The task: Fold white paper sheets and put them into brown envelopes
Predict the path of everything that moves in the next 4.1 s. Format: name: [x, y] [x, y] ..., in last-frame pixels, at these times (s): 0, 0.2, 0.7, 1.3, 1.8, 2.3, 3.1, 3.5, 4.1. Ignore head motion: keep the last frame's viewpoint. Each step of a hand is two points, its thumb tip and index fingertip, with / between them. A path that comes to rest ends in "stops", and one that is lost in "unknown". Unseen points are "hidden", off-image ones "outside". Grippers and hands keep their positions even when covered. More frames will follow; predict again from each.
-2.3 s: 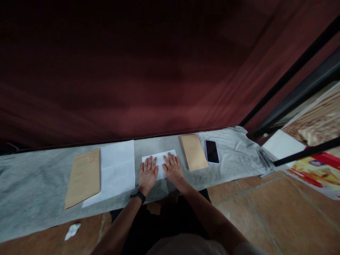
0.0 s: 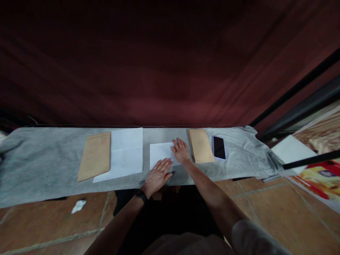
left hand: [172, 174]/[173, 163] [171, 174]/[172, 163] [168, 155]/[167, 146] [159, 155]/[152, 147] [159, 156]/[152, 148] [164, 166]/[161, 156] [178, 171]/[174, 160] [177, 171]/[174, 159] [161, 166]/[155, 158]
right hand: [173, 148]/[174, 140] [174, 152]/[174, 144] [174, 158]/[174, 149] [174, 158]/[174, 149] [177, 159]/[180, 150] [178, 166]/[180, 156] [168, 151]/[166, 145] [172, 150]/[171, 143] [177, 161]/[179, 151]

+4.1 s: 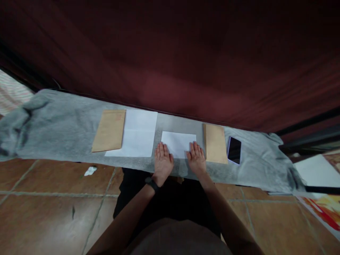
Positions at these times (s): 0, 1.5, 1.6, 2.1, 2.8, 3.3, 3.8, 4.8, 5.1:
folded white paper sheet: [178, 145] [181, 148] [181, 148] [181, 148] [182, 149] [180, 151] [179, 148] stops
left hand: [171, 155]/[166, 145] [178, 170]/[182, 167] [183, 168]/[185, 163] [187, 146]/[190, 139] [174, 170]/[178, 158] [167, 165]/[170, 162] [168, 151]/[167, 150] [168, 144]/[166, 140] [169, 146]/[168, 141]
right hand: [188, 153]/[191, 144] [192, 169]/[185, 159] [192, 169]/[185, 160] [190, 169]/[185, 160] [189, 169]/[184, 162] [191, 167]/[188, 165] [190, 152]/[191, 152] [189, 147]/[192, 143] [189, 147]/[192, 143]

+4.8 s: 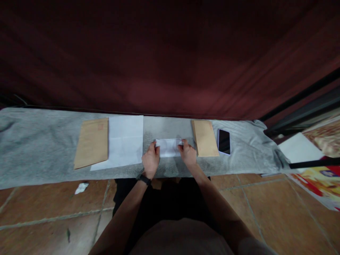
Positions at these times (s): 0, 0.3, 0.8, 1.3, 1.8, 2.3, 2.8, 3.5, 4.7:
left hand: [158, 148]/[155, 143] [159, 149]/[157, 144] [158, 152]/[160, 147] [157, 152]/[159, 147] [161, 151]/[162, 144] [165, 152]/[161, 142] [172, 153]/[170, 143] [165, 154]/[165, 144] [162, 147]/[156, 141]
right hand: [179, 147]/[183, 142] [180, 146]/[183, 142] [180, 150]/[181, 145] [180, 150]/[181, 146] [168, 154]/[168, 145] [173, 153]/[175, 144] [180, 153]/[181, 144] [167, 150]/[168, 141] [169, 157]/[171, 145]

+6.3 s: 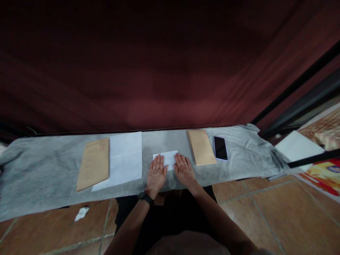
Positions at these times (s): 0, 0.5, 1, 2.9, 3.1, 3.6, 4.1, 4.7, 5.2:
left hand: [166, 167]/[163, 157] [164, 168]/[160, 157] [165, 168]/[159, 158] [159, 158]/[155, 156] [159, 153]/[157, 150] [160, 164]/[156, 153] [165, 163]/[163, 154] [166, 169]/[163, 158] [166, 170]/[163, 158]
right hand: [176, 166]/[175, 156] [172, 167]/[170, 158] [172, 164]/[171, 154] [172, 176]/[171, 164] [170, 169]/[168, 160] [180, 162]/[180, 158] [169, 169]/[168, 159] [176, 167]/[176, 156] [170, 163]/[169, 155]

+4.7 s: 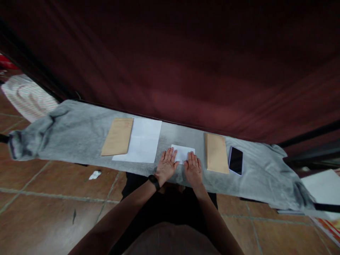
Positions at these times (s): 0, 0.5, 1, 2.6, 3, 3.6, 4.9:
brown envelope: [118, 137] [118, 137] [118, 137] [116, 141] [121, 142] [149, 150] [148, 150]
left hand: [178, 162]/[177, 151] [177, 163]/[177, 151] [176, 163]/[175, 152] [114, 149]/[101, 144] [120, 153]/[117, 152] [166, 158]/[165, 159] [180, 177]/[177, 162]
right hand: [187, 163]/[189, 154] [182, 158]/[183, 150] [180, 157]/[179, 149] [183, 156]/[186, 148] [183, 156]/[186, 148] [183, 156]/[186, 148] [178, 157]/[178, 149]

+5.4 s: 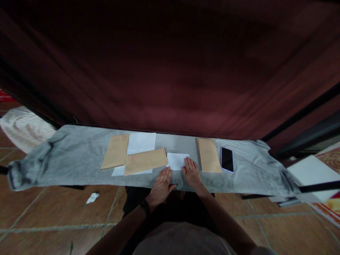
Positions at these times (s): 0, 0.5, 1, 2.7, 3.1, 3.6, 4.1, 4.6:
brown envelope: [146, 161] [146, 162] [146, 162] [166, 184] [160, 177] [147, 175] stops
left hand: [174, 186]/[172, 172] [159, 171]/[152, 154] [158, 170]/[150, 154] [169, 199]/[180, 185] [159, 183]/[166, 166] [153, 181]/[147, 164] stops
right hand: [184, 168]/[185, 160] [183, 166]/[183, 159] [168, 158]/[164, 158] unknown

